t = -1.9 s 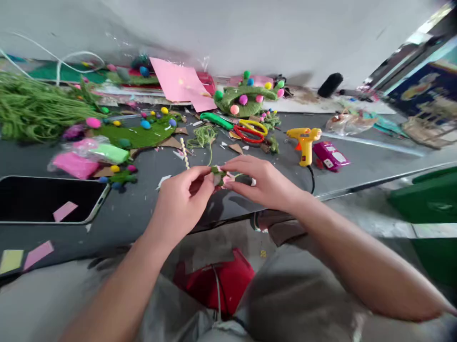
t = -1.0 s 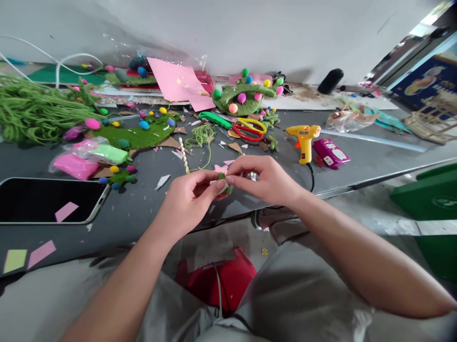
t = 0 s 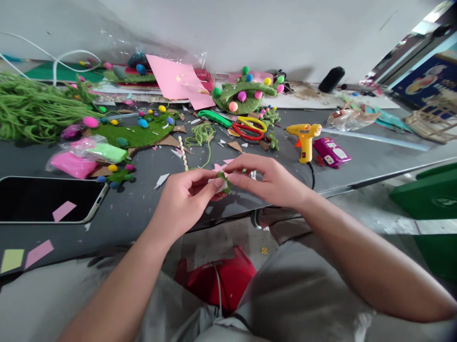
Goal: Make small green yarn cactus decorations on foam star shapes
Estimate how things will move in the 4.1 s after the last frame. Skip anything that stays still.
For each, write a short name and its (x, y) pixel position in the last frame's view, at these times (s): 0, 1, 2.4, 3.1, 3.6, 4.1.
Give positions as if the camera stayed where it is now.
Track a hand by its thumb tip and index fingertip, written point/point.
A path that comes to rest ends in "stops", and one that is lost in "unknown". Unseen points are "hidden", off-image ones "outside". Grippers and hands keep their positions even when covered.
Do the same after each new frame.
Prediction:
small star wrapped in green yarn: (224, 182) (216, 179) (176, 162) (181, 162) (178, 158) (192, 166)
scissors with red and yellow handles: (243, 128) (243, 128) (261, 137) (244, 159) (246, 155) (245, 132)
left hand: (231, 181)/(225, 178) (215, 176)/(217, 179) (173, 167)/(175, 169) (175, 166)/(180, 165) (174, 163)/(175, 161) (192, 165)/(192, 163)
right hand: (231, 177)/(224, 174) (231, 174)/(239, 177) (265, 145)/(272, 135) (254, 164)/(262, 161) (257, 160)/(266, 160) (250, 136)/(253, 132)

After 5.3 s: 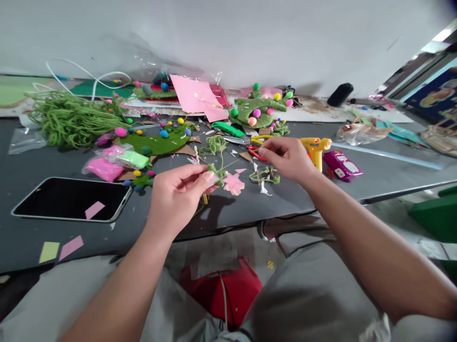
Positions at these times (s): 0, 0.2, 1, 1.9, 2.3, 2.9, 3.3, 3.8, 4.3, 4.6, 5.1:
small star wrapped in green yarn: (218, 176) (220, 178) (225, 181) (202, 173) (202, 174) (203, 174) (204, 174) (202, 173) (225, 180) (231, 182) (236, 187)
scissors with red and yellow handles: (253, 147) (253, 147) (253, 147) (267, 146) (267, 168) (262, 171) (261, 170) (266, 163) (252, 148) (260, 150) (260, 150)
left hand: (215, 174)/(214, 171) (220, 177)/(218, 173) (223, 181)/(223, 181) (198, 176)/(200, 174) (198, 176)/(200, 173) (201, 177)/(202, 174) (202, 177)/(203, 174) (199, 176)/(201, 173) (223, 179)/(222, 174) (230, 180)/(230, 177) (236, 185)/(235, 181)
right hand: (260, 151)/(261, 156) (276, 140)/(272, 130) (242, 164)/(245, 170) (272, 153)/(275, 141) (275, 176)/(269, 163) (272, 177)/(268, 169) (273, 175)/(268, 169) (275, 168)/(274, 162) (261, 153)/(257, 145) (241, 188)/(236, 176) (279, 142)/(280, 141)

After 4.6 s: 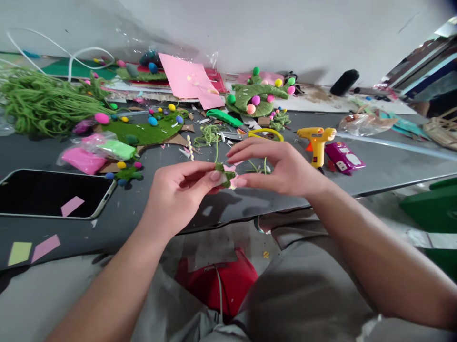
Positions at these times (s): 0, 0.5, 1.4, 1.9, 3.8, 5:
small star wrapped in green yarn: (225, 176) (231, 180) (233, 187) (235, 189) (219, 176) (211, 171)
yellow hot glue gun: (318, 140) (318, 140) (318, 140) (318, 140) (319, 137) (296, 168)
left hand: (224, 174)/(224, 169) (231, 178)/(230, 174) (238, 187)/(237, 183) (244, 189)/(241, 183) (219, 171)/(220, 173) (208, 162)/(206, 163)
right hand: (236, 182)/(231, 169) (278, 132)/(280, 130) (239, 183)/(237, 187) (241, 183)/(238, 189) (301, 145)/(313, 151) (262, 178)/(261, 191)

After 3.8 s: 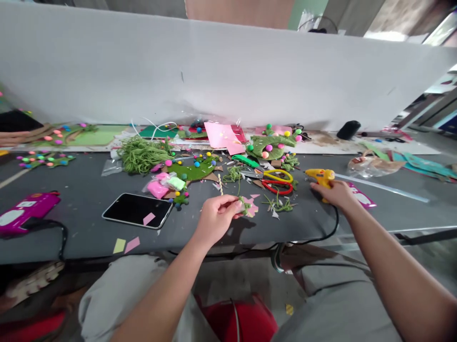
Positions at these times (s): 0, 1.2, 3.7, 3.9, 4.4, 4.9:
small star wrapped in green yarn: (244, 205) (240, 201) (226, 196) (228, 194) (232, 192) (231, 192)
yellow hot glue gun: (322, 180) (282, 203) (318, 179) stops
left hand: (245, 202)/(244, 203) (239, 196)/(236, 196) (225, 196)/(228, 196) (227, 193)/(228, 194) (230, 192)/(229, 192) (232, 193)/(230, 192)
right hand: (311, 183)/(322, 190) (272, 208)/(273, 219) (309, 202)/(330, 212) (286, 201)/(302, 213) (232, 199)/(239, 220) (229, 193)/(235, 216)

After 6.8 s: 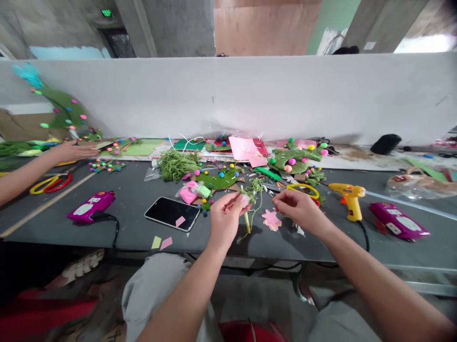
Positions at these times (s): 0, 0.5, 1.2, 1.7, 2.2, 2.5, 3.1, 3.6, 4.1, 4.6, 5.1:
small star wrapped in green yarn: (248, 194) (249, 194) (251, 200) (258, 202) (263, 206) (264, 209) (264, 210) (260, 208) (255, 210) (255, 205) (253, 203)
left hand: (247, 196)/(246, 196) (249, 196)/(247, 197) (253, 199)/(250, 199) (257, 202)/(255, 202) (264, 207)/(261, 206) (266, 210)/(263, 208) (264, 209)/(261, 208) (260, 207)/(256, 205) (255, 209)/(251, 205) (253, 201)/(250, 200) (252, 205)/(250, 202)
right hand: (273, 204)/(275, 206) (280, 198)/(284, 209) (273, 203)/(274, 208) (270, 202)/(274, 211) (264, 211)/(264, 209) (267, 208)/(266, 210) (296, 180)/(299, 194) (307, 176)/(308, 190) (276, 202)/(274, 189) (255, 210)/(253, 204) (253, 209)/(249, 207)

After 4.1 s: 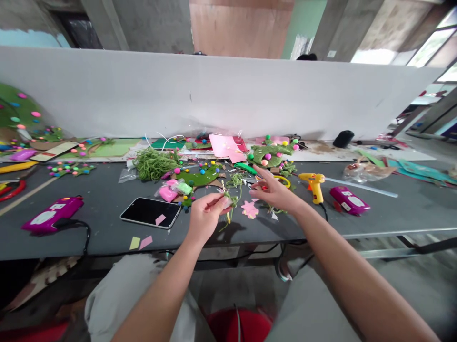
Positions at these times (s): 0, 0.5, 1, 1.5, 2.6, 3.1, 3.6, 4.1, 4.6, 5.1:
right hand: (250, 191)/(250, 180) (231, 199)/(230, 195) (228, 197)/(226, 197) (229, 197)/(229, 195) (230, 199)/(230, 189) (230, 198)/(230, 190) stops

